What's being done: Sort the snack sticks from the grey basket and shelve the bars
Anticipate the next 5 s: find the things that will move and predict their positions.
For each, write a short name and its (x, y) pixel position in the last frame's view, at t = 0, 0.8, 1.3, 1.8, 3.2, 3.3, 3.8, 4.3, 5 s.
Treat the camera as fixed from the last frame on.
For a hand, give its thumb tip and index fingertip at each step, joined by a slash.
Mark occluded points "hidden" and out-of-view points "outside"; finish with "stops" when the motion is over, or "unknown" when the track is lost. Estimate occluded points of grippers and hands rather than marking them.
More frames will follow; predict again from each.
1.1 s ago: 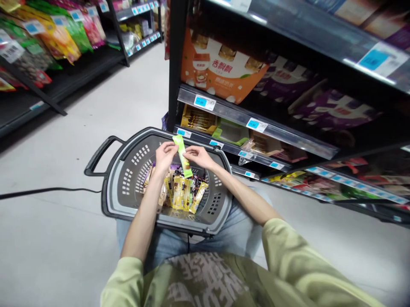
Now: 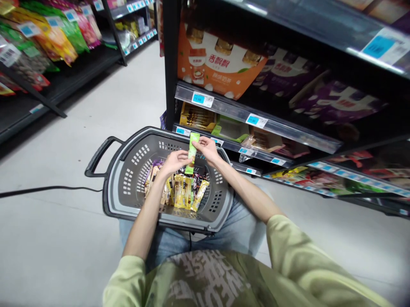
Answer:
green snack stick packet: (192, 153) (195, 155) (194, 154) (193, 159) (193, 149) (193, 149) (199, 145) (197, 146) (195, 144)
left hand: (194, 162)/(191, 155) (194, 168)/(194, 164) (194, 164)/(193, 164) (196, 164)/(194, 167) (199, 156)/(192, 161) (199, 157)/(194, 159) (197, 161)/(193, 163) (199, 163)/(196, 164) (197, 154)/(198, 160)
right hand: (192, 144)/(195, 143) (197, 137)/(201, 143) (198, 137)/(199, 136) (194, 141)/(195, 138) (189, 148)/(183, 148) (189, 147)/(184, 147) (201, 132)/(190, 136) (195, 138)/(186, 144) (188, 145)/(182, 151)

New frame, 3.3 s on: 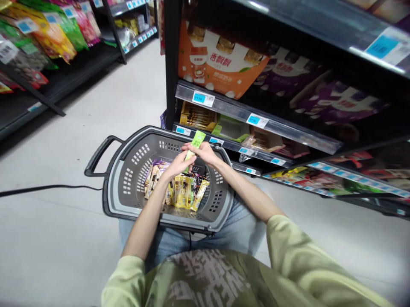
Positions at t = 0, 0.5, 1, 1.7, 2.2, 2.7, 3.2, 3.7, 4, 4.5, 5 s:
green snack stick packet: (193, 148) (200, 144) (197, 145) (195, 144) (198, 142) (200, 141) (197, 140) (195, 139) (198, 138) stops
right hand: (189, 146)/(184, 147) (201, 132)/(191, 136) (195, 137)/(187, 144) (189, 144)/(183, 150) (186, 149)/(180, 155) (184, 162)/(177, 154) (184, 155)/(178, 154) (183, 157)/(178, 152) (182, 156)/(178, 151) (187, 148)/(178, 150) (189, 143)/(180, 152)

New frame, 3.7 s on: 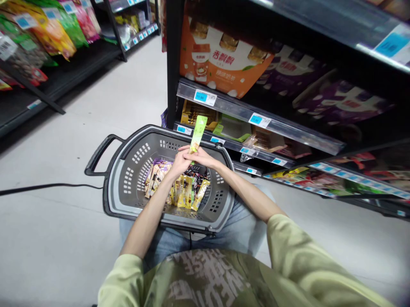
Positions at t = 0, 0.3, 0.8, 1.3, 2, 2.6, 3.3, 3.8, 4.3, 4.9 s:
right hand: (184, 157)/(179, 151) (183, 156)/(179, 151) (188, 147)/(179, 150) (190, 142)/(181, 152) stops

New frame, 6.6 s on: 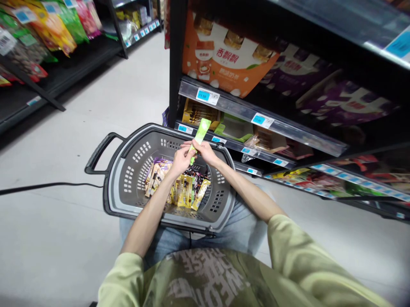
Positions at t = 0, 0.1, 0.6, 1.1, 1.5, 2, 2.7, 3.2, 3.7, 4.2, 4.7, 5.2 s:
green snack stick packet: (199, 139) (199, 139) (197, 140) (197, 140) (196, 140) (203, 134) (204, 134) (203, 135) (201, 136) (203, 132) (207, 131) (209, 130)
left hand: (197, 150)/(197, 151) (197, 150)/(197, 151) (197, 151)/(197, 150) (197, 151)/(197, 150) (198, 151)/(198, 149) (200, 149)/(199, 149) (199, 148)/(199, 149) (199, 148)/(199, 151) (192, 143)/(195, 153) (191, 143)/(195, 145) (194, 145)/(196, 144) (195, 147)/(192, 144)
right hand: (193, 139)/(182, 145) (193, 139)/(182, 145) (191, 140)/(183, 147) (190, 142)/(191, 154) (190, 142)/(193, 154) (197, 135)/(185, 142) (188, 144)/(187, 154) (190, 143)/(185, 146) (191, 151)/(186, 144) (191, 144)/(190, 144) (192, 144)/(192, 142) (194, 140)/(194, 140)

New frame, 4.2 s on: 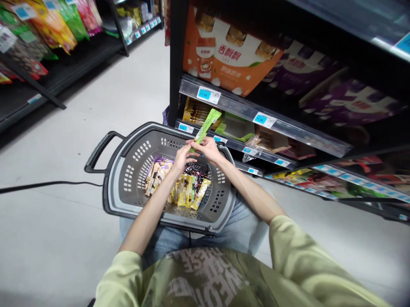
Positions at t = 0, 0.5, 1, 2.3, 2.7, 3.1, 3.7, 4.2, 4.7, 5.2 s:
left hand: (191, 143)/(195, 145) (195, 145)/(196, 143) (195, 146)/(192, 143) (192, 146)/(189, 142) (187, 146)/(185, 142) (185, 145)/(183, 142) (193, 145)/(186, 141) (191, 144)/(185, 142) (192, 144)/(185, 143) (195, 145)/(189, 143)
right hand: (191, 144)/(190, 143) (192, 143)/(193, 141) (194, 140)/(194, 139) (191, 146)/(194, 141) (189, 147)/(193, 141) (190, 146)/(193, 141) (192, 144)/(197, 139) stops

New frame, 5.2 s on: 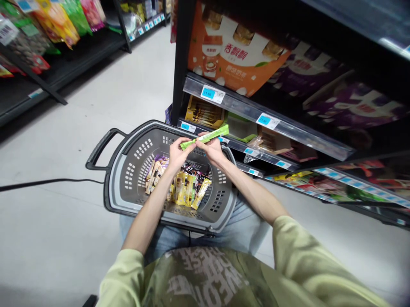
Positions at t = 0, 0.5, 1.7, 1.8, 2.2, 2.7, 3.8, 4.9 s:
green snack stick packet: (204, 138) (201, 138) (200, 139) (200, 138) (198, 137) (202, 134) (210, 126) (231, 124)
left hand: (197, 144)/(191, 142) (194, 144)/(189, 142) (195, 145)/(190, 142) (195, 144)/(189, 141) (190, 143)/(185, 141) (193, 144)/(186, 137) (191, 138)/(189, 139) (195, 148)/(195, 147)
right hand: (195, 143)/(198, 136) (196, 141)/(198, 136) (197, 139)/(198, 141) (197, 139)/(199, 140) (201, 133)/(199, 137) (205, 130)/(204, 132) (207, 128)/(209, 131) (233, 128)/(230, 126)

